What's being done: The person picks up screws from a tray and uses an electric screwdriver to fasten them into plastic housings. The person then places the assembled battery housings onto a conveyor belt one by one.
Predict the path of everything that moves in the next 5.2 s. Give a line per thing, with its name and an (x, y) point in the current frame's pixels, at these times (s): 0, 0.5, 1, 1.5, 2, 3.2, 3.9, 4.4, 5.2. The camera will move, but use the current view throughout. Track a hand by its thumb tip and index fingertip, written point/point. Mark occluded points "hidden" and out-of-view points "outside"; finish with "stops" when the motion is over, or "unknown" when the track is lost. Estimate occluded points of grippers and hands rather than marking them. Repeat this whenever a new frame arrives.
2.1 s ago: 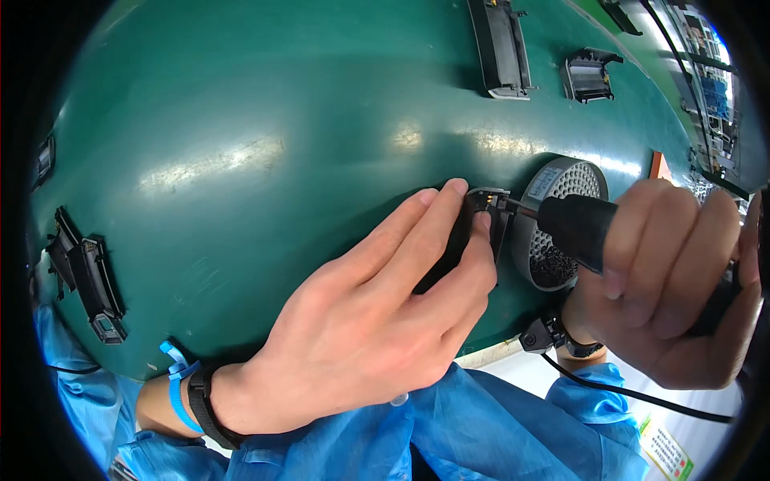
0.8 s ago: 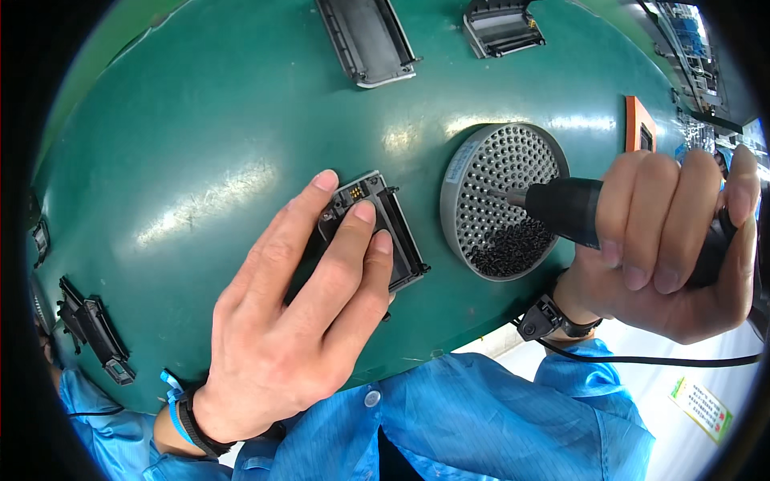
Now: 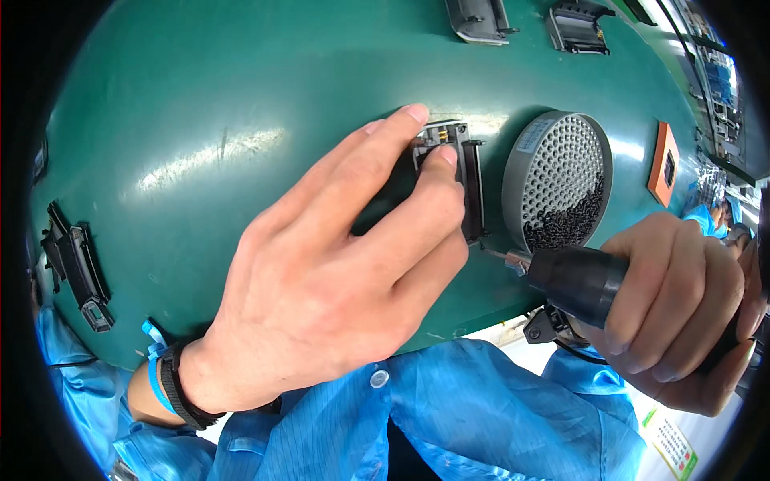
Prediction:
black electric screwdriver: (638, 301) (631, 281) (624, 287) (644, 282) (676, 238) (630, 168) (684, 193) (700, 192) (719, 207)
left hand: (391, 264)/(432, 205) (408, 261)/(437, 204) (415, 257)/(440, 202) (403, 262)/(440, 203) (400, 255)/(441, 198) (411, 254)/(431, 224) (411, 259)/(428, 227) (403, 262)/(429, 229) (401, 250)/(457, 187)
right hand: (707, 395)/(730, 333) (709, 362)/(725, 287) (695, 382)/(717, 304) (732, 358)/(747, 289) (750, 279)/(754, 229) (758, 223)/(741, 164) unknown

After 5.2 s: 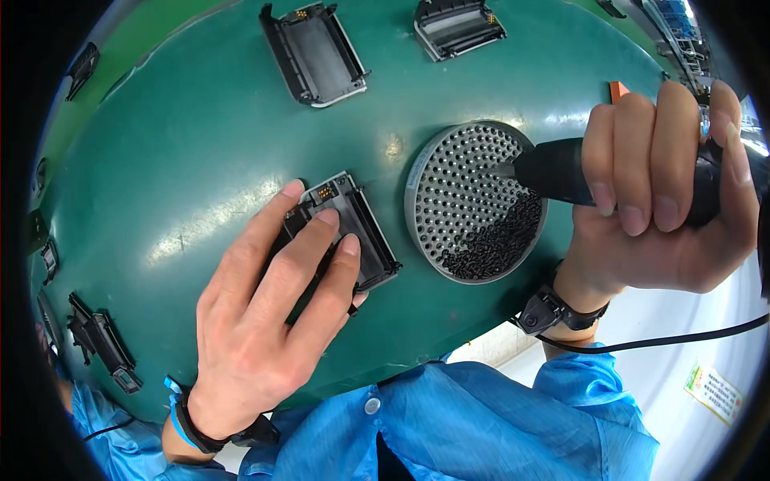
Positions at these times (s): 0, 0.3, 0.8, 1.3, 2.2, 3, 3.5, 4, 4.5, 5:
black electric screwdriver: (644, 176) (648, 191) (624, 197) (632, 184) (554, 341) (532, 347) (464, 369) (659, 197) (668, 206) (673, 218)
black plastic battery housing: (344, 240) (340, 243) (335, 229) (332, 233) (344, 224) (346, 223) (352, 228) (340, 245) (123, 34) (103, 44)
left hand: (331, 299)/(344, 245) (329, 305)/(336, 250) (333, 291)/(330, 237) (332, 292)/(328, 241) (336, 302)/(336, 240) (338, 294)/(337, 239) (343, 289)/(342, 241) (316, 301)/(331, 254) (102, 64)/(109, 50) (72, 117)/(85, 81)
right hand: (730, 188)/(709, 146) (745, 208)/(730, 156) (734, 214)/(712, 159) (740, 208)/(723, 150) (684, 428)/(694, 407) (633, 470)/(665, 431) outside/(597, 428) (743, 196)/(726, 177) (689, 169)/(675, 166) (696, 173)/(684, 169)

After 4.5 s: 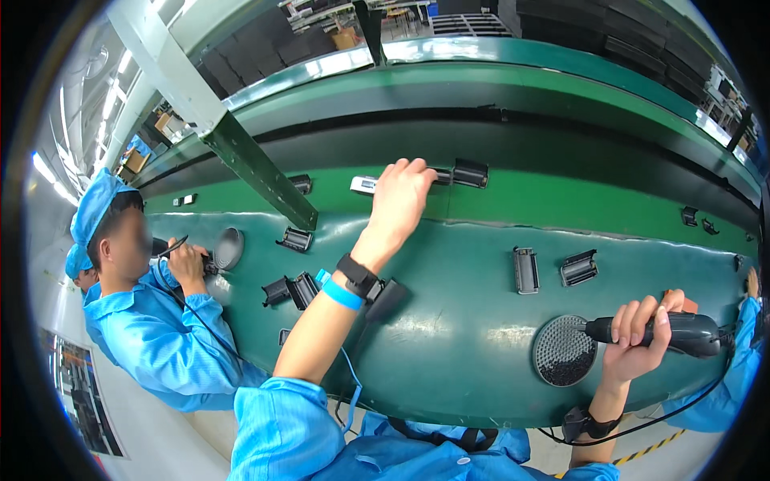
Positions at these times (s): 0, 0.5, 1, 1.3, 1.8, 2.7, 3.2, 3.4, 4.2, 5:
black electric screwdriver: (656, 331) (656, 334) (673, 317) (630, 326) (622, 322) (603, 320) (602, 321) (596, 322) (650, 316) (653, 372)
black plastic battery housing: (438, 177) (413, 162) stops
black plastic battery housing: hidden (387, 188) (382, 198) (488, 346) (500, 354) (534, 356) (538, 356) (537, 356) (525, 339) (525, 339)
left hand: (423, 184)/(428, 179) (366, 179)/(380, 165) (371, 203)/(375, 184) (461, 352)/(481, 341) (478, 380)/(497, 353) (508, 382)/(523, 361) (514, 379)/(525, 363) (510, 378)/(523, 359) (490, 398)/(506, 310) (598, 367)/(594, 345)
right hand: (665, 309)/(661, 311) (665, 308)/(664, 310) (706, 289)/(693, 287) (663, 304)/(646, 297) (653, 299)/(638, 294) (650, 305)/(624, 278) (646, 313)/(621, 281) (636, 313)/(613, 289) (694, 300)/(676, 297) (677, 380)/(678, 362)

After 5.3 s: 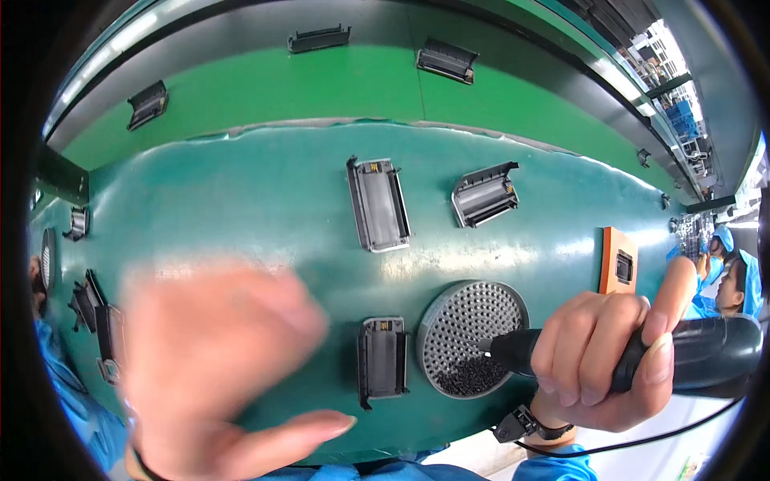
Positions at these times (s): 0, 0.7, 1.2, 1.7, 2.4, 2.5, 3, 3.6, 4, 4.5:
black electric screwdriver: (626, 356) (554, 395) (629, 354) (465, 419) (459, 450) (444, 451) outside (633, 335) (628, 337) (629, 325)
black plastic battery housing: (383, 360) (323, 370) (359, 375) (365, 374) (365, 376) (362, 376) (366, 375) (341, 369) (344, 369) (343, 353)
left hand: (343, 415)/(331, 358) (293, 402)/(306, 387) (328, 409)/(334, 390) (332, 415)/(340, 392) (332, 414)/(345, 390) (327, 415)/(341, 390) (322, 421)/(337, 403) (332, 414)/(336, 383) (323, 416)/(333, 385) (326, 406)/(334, 363)
right hand: (673, 326)/(663, 305) (669, 370)/(661, 291) (723, 292)/(706, 274) (646, 435)/(628, 374) outside/(588, 405) outside/(568, 406) unknown

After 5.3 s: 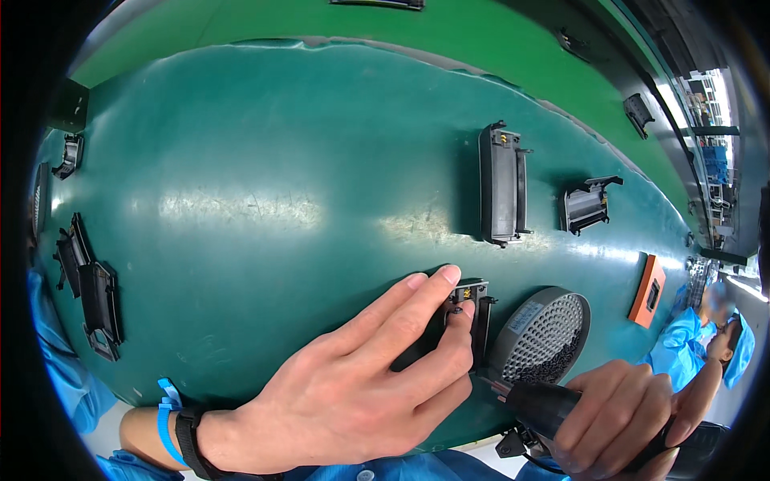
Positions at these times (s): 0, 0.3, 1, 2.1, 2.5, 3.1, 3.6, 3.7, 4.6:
black electric screwdriver: (614, 429) (610, 419) (623, 428) (646, 369) (650, 398) (613, 407) (613, 360) (620, 362) (633, 389)
right hand: (661, 472)/(694, 400) (664, 465)/(688, 408) (646, 469)/(696, 365) (719, 371)/(715, 352) (713, 410)/(720, 379) (682, 444)/(694, 401) (690, 328)/(675, 321) (693, 328)/(677, 323) (712, 375)/(703, 358)

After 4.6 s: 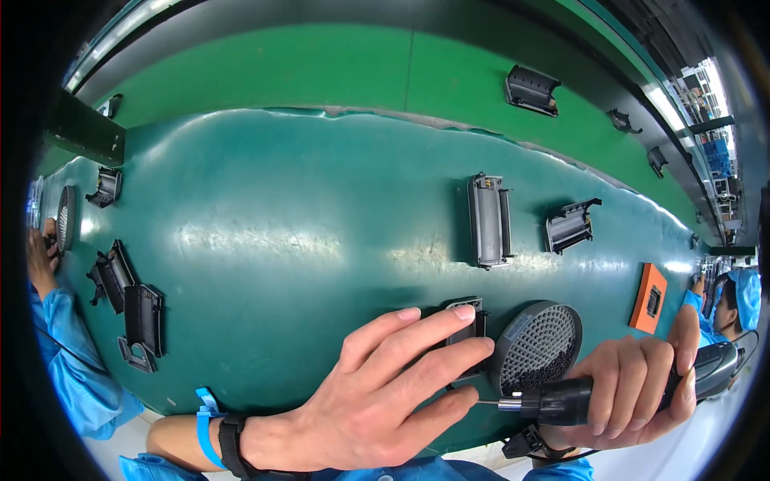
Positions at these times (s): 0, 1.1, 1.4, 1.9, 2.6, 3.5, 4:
black electric screwdriver: (620, 391) (595, 422) (562, 427) (536, 431) (676, 371) (687, 381) (652, 373)
black plastic battery housing: (464, 340) (471, 341) (472, 339) (476, 336) (439, 353) (365, 47) (365, 47)
black plastic battery housing: (490, 221) (490, 221) (490, 221) (490, 221) (490, 221) (490, 221) (438, 354)
left hand: (446, 404)/(460, 398) (438, 392)/(451, 371) (434, 389)/(459, 364) (437, 381)/(458, 356) (447, 379)/(448, 366) (459, 211)/(487, 169) (420, 390)/(443, 362)
right hand: (695, 373)/(687, 359) (658, 424)/(667, 386) outside/(637, 435) outside/(606, 444) (701, 349)/(703, 342) (709, 357)/(702, 349) (686, 366)/(682, 342)

